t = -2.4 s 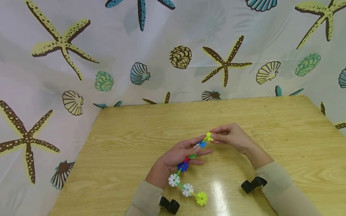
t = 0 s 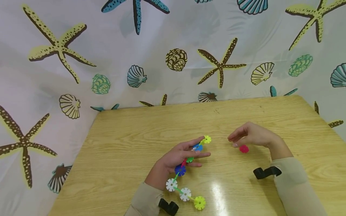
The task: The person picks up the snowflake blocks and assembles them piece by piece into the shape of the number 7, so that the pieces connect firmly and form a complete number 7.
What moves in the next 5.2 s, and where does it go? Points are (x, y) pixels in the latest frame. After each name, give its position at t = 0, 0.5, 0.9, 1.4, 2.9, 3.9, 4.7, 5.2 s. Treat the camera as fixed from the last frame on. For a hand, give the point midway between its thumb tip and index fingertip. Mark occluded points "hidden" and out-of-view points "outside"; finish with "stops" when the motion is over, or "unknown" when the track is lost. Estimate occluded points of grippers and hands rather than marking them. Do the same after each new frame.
pink snowflake block: (244, 149) (244, 149) (243, 149) (244, 149) (239, 141) (226, 136) (216, 137) (214, 138)
right hand: (216, 139) (223, 141) (227, 143) (227, 143) (223, 135) (213, 132) (204, 133) (202, 134)

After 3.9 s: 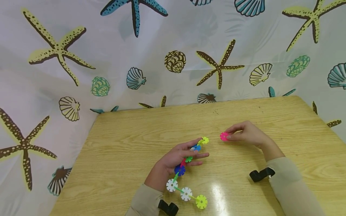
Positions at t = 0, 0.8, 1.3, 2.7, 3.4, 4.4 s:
multicolored snowflake block chain: (180, 170) (180, 170) (180, 171) (183, 163) (178, 138) (200, 133)
pink snowflake block: (225, 137) (216, 138) (213, 138) (221, 135) (221, 137) (225, 164)
left hand: (189, 140) (190, 141) (191, 142) (184, 144) (163, 132) (191, 124)
right hand: (212, 132) (204, 134) (201, 134) (204, 133) (206, 133) (210, 160)

